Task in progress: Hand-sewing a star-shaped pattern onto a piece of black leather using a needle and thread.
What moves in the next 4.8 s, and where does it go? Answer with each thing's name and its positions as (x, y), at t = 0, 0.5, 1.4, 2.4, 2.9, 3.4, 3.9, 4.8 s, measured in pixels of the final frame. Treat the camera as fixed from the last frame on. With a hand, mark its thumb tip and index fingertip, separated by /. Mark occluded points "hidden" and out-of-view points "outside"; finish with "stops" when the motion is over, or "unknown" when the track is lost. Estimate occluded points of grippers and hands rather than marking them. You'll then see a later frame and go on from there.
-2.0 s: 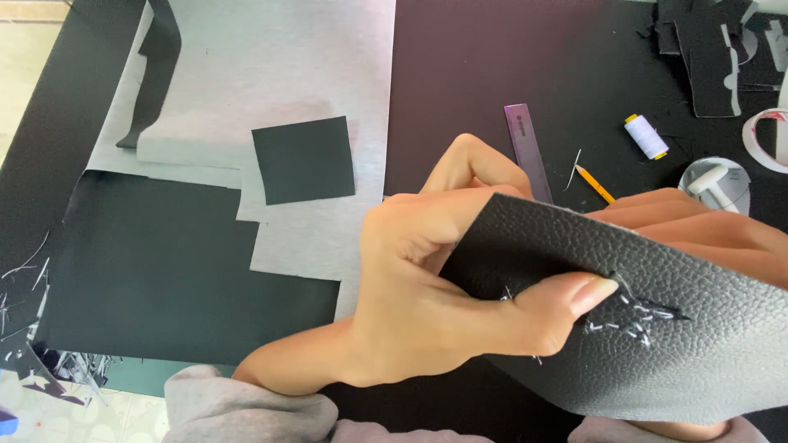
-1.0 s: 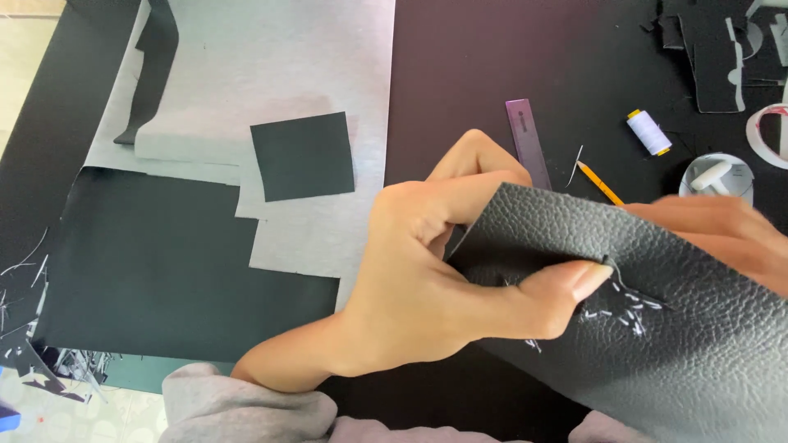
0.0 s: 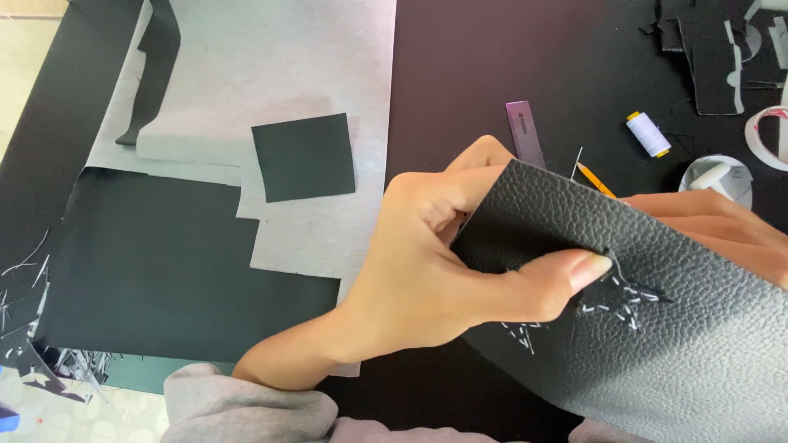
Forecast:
black leather piece with stitched stars: (616, 308) (628, 292) (580, 208) (528, 73) (561, 174) (594, 130) (579, 207) (568, 203)
sewing needle with white thread: hidden hidden hidden (702, 173) (696, 201) (693, 217) (608, 223) (617, 221)
left hand: (586, 271)/(584, 244) (577, 246)/(559, 233) (549, 186)/(522, 186) (490, 116)/(500, 117) (513, 186)/(511, 197) (505, 159)/(508, 144) (576, 204)/(522, 237) (587, 228)/(567, 195)
right hand: (635, 271)/(607, 249) (649, 241)/(596, 207) unknown

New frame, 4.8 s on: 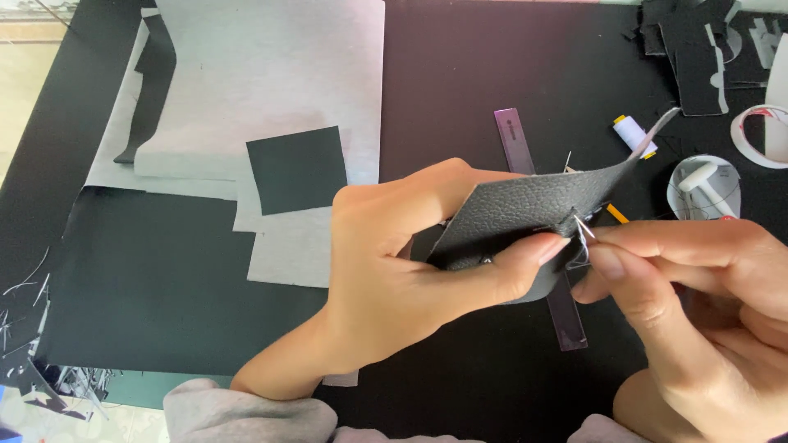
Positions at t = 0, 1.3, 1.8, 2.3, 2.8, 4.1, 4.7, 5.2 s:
black leather piece with stitched stars: (532, 215) (580, 215) (579, 212) (583, 241) (598, 230) (600, 218) (565, 258) (585, 249)
sewing needle with white thread: (586, 229) (587, 228) hidden hidden hidden (579, 212) (544, 273) (591, 131)
left hand: (550, 239)/(531, 207) (556, 221)/(560, 211) (533, 217)/(544, 208) (542, 212)/(556, 214) (575, 230)/(566, 209) (516, 188)/(554, 190) (522, 234)/(540, 234) (534, 220)/(538, 203)
right hand: (613, 236)/(616, 247) (606, 232)/(613, 237) (604, 223)/(604, 232) (618, 226)/(619, 237) (632, 225)/(620, 258) (753, 134)/(669, 153) (567, 214)/(550, 236) (555, 179)/(547, 206)

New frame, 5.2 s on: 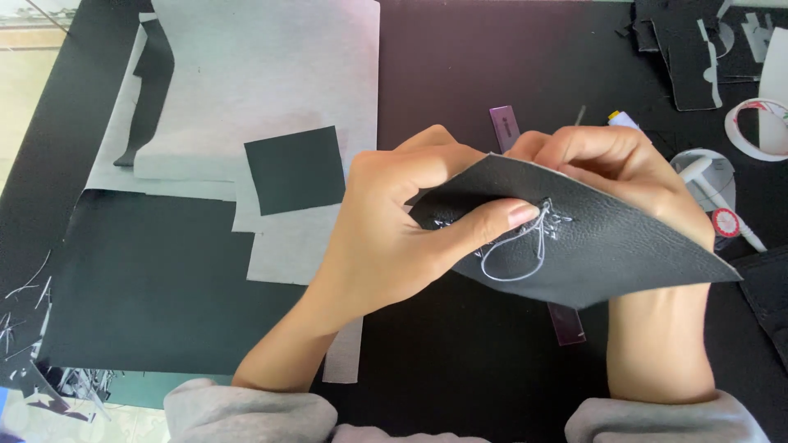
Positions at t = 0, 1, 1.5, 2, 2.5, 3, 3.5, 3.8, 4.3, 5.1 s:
black leather piece with stitched stars: (573, 234) (542, 242) (538, 257) (516, 300) (479, 287) (479, 297) (469, 295) (465, 289) (458, 286) (487, 270)
sewing needle with white thread: (579, 121) hidden hidden hidden (532, 216) (560, 186) (581, 153) (593, 145) (601, 169) (590, 111)
left hand: (523, 208)/(527, 191) (519, 229)/(513, 220) (516, 233)/(526, 217) (492, 277)/(499, 264) (485, 272)/(494, 257) (478, 279)/(455, 286) (478, 285)/(471, 285) (467, 277)/(457, 278) (468, 278)/(402, 280) (474, 249)/(441, 255)
right hand: (545, 170)/(537, 195) (676, 81)/(685, 46) (548, 236)/(511, 211) (528, 276)/(511, 272) (532, 202)/(532, 210) (573, 157)/(574, 163) (596, 119)/(599, 126) (611, 114)/(619, 128) (602, 111)/(673, 156) (616, 66)/(605, 95)

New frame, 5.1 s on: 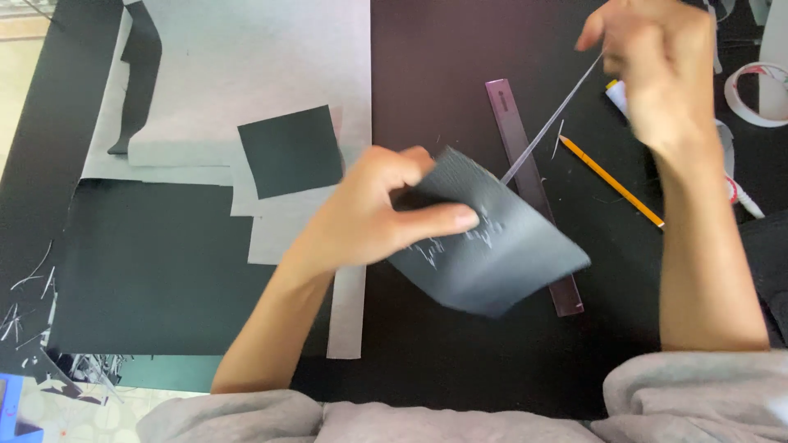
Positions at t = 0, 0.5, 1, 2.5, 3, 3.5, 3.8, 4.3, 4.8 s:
black leather piece with stitched stars: (483, 237) (436, 162) (486, 175) (518, 144) (534, 210) (546, 220) (545, 256) (535, 277) (527, 276)
sewing needle with white thread: (585, 76) (666, 118) (651, 166) (614, 205) (608, 273) (610, 255) (610, 245) (615, 279) (612, 287)
left hand: (470, 216)/(437, 224) (431, 148)/(428, 111) (468, 182)/(481, 146) (538, 168)/(515, 141) (557, 220)/(544, 200) (536, 176)/(562, 200) (516, 188)/(567, 230) (493, 220)/(566, 255) (482, 211)/(562, 248)
right hand: (611, 27)/(600, 59) outside/(787, 88) (743, 142)/(754, 163) (632, 149)/(675, 108) (626, 223)/(626, 206) (617, 229)/(616, 201) (653, 242)/(641, 226) (683, 265)/(640, 262) (647, 266)/(637, 278)

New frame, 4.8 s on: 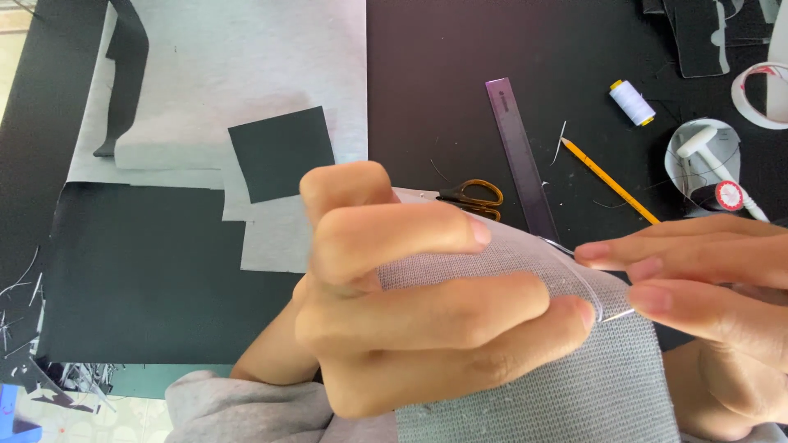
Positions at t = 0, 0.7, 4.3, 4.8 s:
black leather piece with stitched stars: (536, 351) (537, 321) (530, 272) (520, 259)
left hand: (485, 284)/(573, 306) (571, 310)/(580, 315) (554, 294)/(568, 245) (539, 271)/(538, 226)
right hand: (657, 294)/(646, 307) (701, 318)/(635, 308) (488, 59)/(481, 55) unknown

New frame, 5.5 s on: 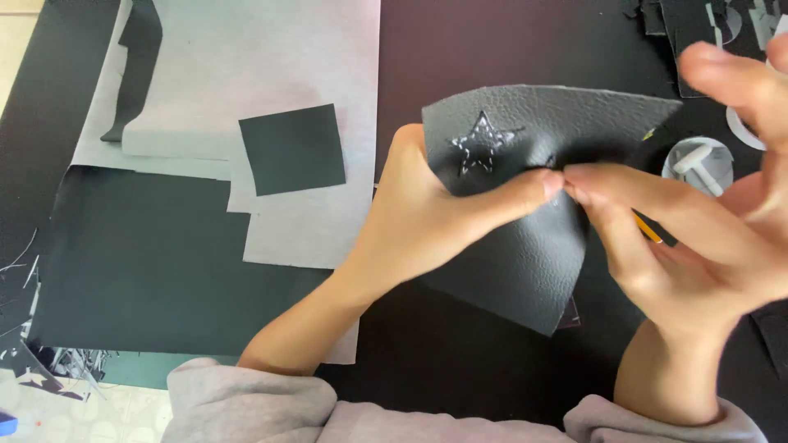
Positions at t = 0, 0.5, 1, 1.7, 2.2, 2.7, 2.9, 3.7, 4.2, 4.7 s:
black leather piece with stitched stars: (529, 191) (494, 154) (508, 126) (548, 161) (559, 159) (558, 165) (561, 165) (567, 170) (627, 200) (571, 120)
sewing needle with white thread: hidden (633, 154) (695, 163) (600, 195) (597, 204) (600, 203) (601, 202) (601, 200) (609, 183) (618, 164)
left hand: (556, 173)/(504, 187) (515, 124)/(495, 136) (530, 108)/(473, 130) (547, 196)/(443, 205) (567, 193)/(462, 213) (568, 190)/(466, 216) (569, 192)/(467, 218) (571, 185)/(560, 178) (606, 184)/(605, 153) (563, 117)/(560, 112)
right hand: (589, 157)/(579, 169) outside/(744, 242) outside/(772, 225) (628, 216)/(624, 201) (629, 218)/(615, 208) (634, 220)/(622, 212) (640, 216)/(622, 209) (635, 210)/(626, 202) (682, 199)/(656, 246) (597, 151)/(663, 124)

